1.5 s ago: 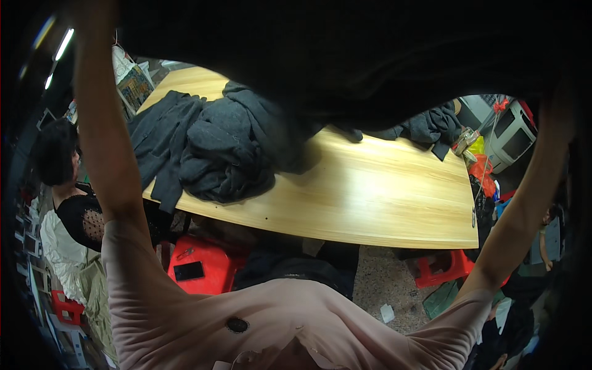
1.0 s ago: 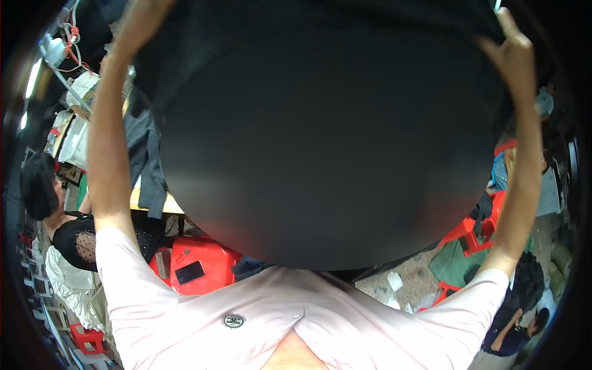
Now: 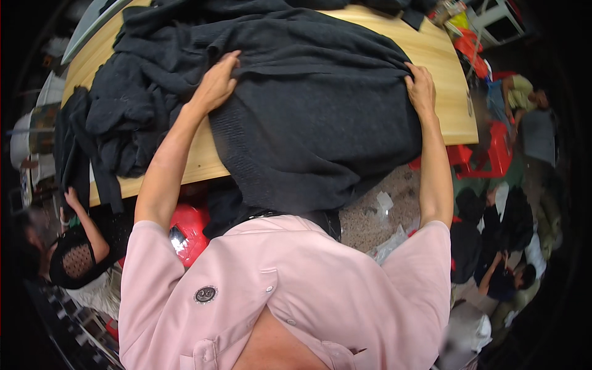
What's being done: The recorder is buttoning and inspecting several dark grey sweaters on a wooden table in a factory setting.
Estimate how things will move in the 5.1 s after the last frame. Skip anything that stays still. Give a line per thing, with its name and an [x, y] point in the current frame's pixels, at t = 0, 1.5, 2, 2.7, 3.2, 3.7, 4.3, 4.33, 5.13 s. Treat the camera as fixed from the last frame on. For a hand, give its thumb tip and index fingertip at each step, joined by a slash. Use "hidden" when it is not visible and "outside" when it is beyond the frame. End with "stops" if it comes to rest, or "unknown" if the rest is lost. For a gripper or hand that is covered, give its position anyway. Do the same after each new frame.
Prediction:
dark grey buttoned cardigan: [314, 106] [318, 118] [307, 110] [304, 110] [303, 105] [299, 105] [287, 99] [288, 100] [291, 91]
left hand: [233, 79]/[237, 58] [368, 208]/[359, 188] [376, 202]/[370, 192] [222, 124]/[222, 136] [228, 121]/[219, 129] [225, 119]/[215, 121] [226, 102]/[233, 88] [227, 101]/[235, 87] [228, 94]/[235, 83]
right hand: [406, 75]/[407, 62] [395, 188]/[390, 197] [359, 190]/[379, 186] [442, 75]/[445, 94] [403, 121]/[410, 118] [416, 76]/[438, 79] [313, 100]/[313, 87] [304, 109]/[301, 94] [242, 119]/[234, 106]

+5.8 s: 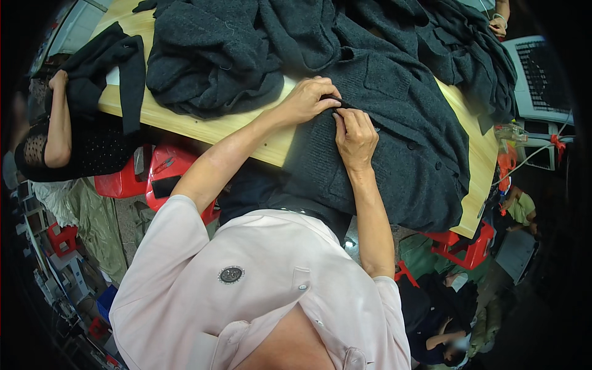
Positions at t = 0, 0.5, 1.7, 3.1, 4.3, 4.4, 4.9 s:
left hand: [337, 104]/[337, 99] [335, 104]/[335, 99] [331, 117]/[330, 106] [337, 116]/[337, 113] [372, 123]/[368, 118] [372, 123]/[368, 118] [368, 128]/[368, 122]
right hand: [339, 114]/[341, 111] [342, 113]/[344, 110] [338, 116]/[340, 117] [364, 140]/[372, 130] [375, 134]/[377, 131] stops

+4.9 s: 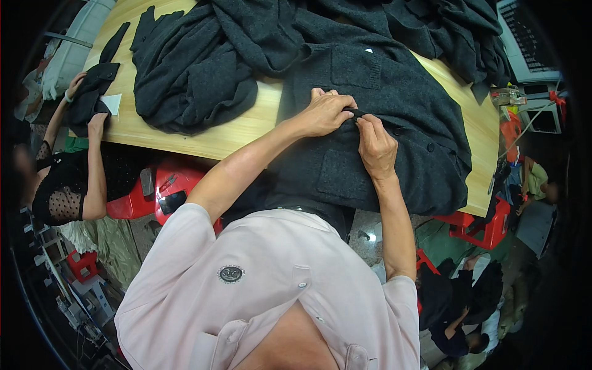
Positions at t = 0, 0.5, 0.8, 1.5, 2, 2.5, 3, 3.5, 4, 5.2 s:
dark grey buttoned cardigan: [370, 120] [369, 120] [369, 121] [369, 122] [369, 123] [372, 123] [372, 126] [369, 129] [373, 130] [379, 130]
left hand: [351, 117]/[351, 111] [352, 127]/[352, 117] [352, 125]/[351, 118] [341, 122]/[344, 120] [364, 132]/[369, 123] [385, 125]/[384, 120] [382, 136]/[384, 127] [381, 135]/[384, 128] [376, 130]/[380, 130] [419, 139]/[415, 136]
right hand: [362, 123]/[362, 121] [359, 127]/[364, 128] [361, 127]/[364, 126] [361, 126]/[360, 124] [381, 140]/[390, 133] [390, 134]/[392, 130] [389, 134]/[391, 137] [387, 136]/[390, 137] [386, 137]/[390, 133] [412, 157]/[416, 150]

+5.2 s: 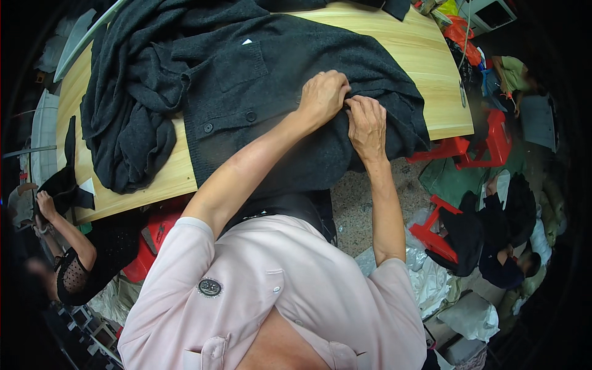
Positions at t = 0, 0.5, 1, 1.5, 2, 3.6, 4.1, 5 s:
dark grey buttoned cardigan: [301, 102] [302, 105] [301, 102] [300, 103] [299, 104] hidden [79, 151] [79, 151]
dark grey buttoned cardigan: hidden hidden hidden hidden hidden hidden [110, 77] [181, 74]
left hand: [347, 88]/[343, 87] [342, 85]/[340, 83] [350, 101]/[348, 98] [346, 115]/[347, 106] [345, 103]/[347, 100] [71, 252]/[61, 260] [98, 160]/[89, 157] [180, 121]/[177, 94]
right hand: [350, 109]/[349, 100] [349, 113]/[350, 104] [352, 112]/[352, 108] [354, 111]/[356, 113] [355, 111]/[355, 113] unknown

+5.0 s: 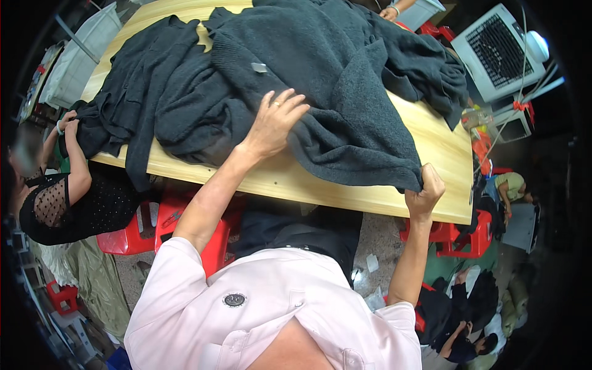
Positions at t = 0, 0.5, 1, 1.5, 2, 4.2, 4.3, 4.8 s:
dark grey buttoned cardigan: [324, 92] [339, 144] [369, 164] [315, 146] [262, 96] [373, 172] stops
left hand: [288, 127]/[306, 105] [287, 204]/[284, 200] [247, 217]/[248, 187] [32, 224]/[21, 193] unknown
right hand: [406, 173]/[420, 178] [437, 199]/[441, 194] [458, 208]/[450, 203] [390, 186]/[396, 192] [358, 166]/[360, 162] [422, 199]/[431, 207] [418, 194]/[427, 202] [395, 217]/[410, 214]

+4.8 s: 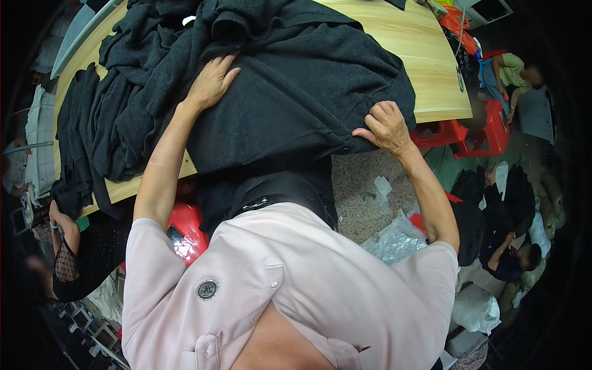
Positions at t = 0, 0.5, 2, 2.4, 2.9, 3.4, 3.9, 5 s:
dark grey buttoned cardigan: [296, 92] [276, 87] [279, 84] [285, 79] [298, 77] [280, 93] [280, 85] [285, 80]
left hand: [238, 70]/[235, 55] [367, 148]/[351, 142] [237, 112]/[226, 114] [263, 60]/[236, 38] [222, 18]/[228, 3] [200, 126]/[206, 112] [218, 96]/[215, 91] [228, 103]/[227, 98]
right hand: [353, 134]/[372, 123] [391, 90]/[419, 102] [294, 27]/[284, 13] [394, 17]/[386, 7] [419, 25]/[413, 22] [366, 80]/[365, 73] [363, 61]/[361, 44] [231, 113]/[225, 111]

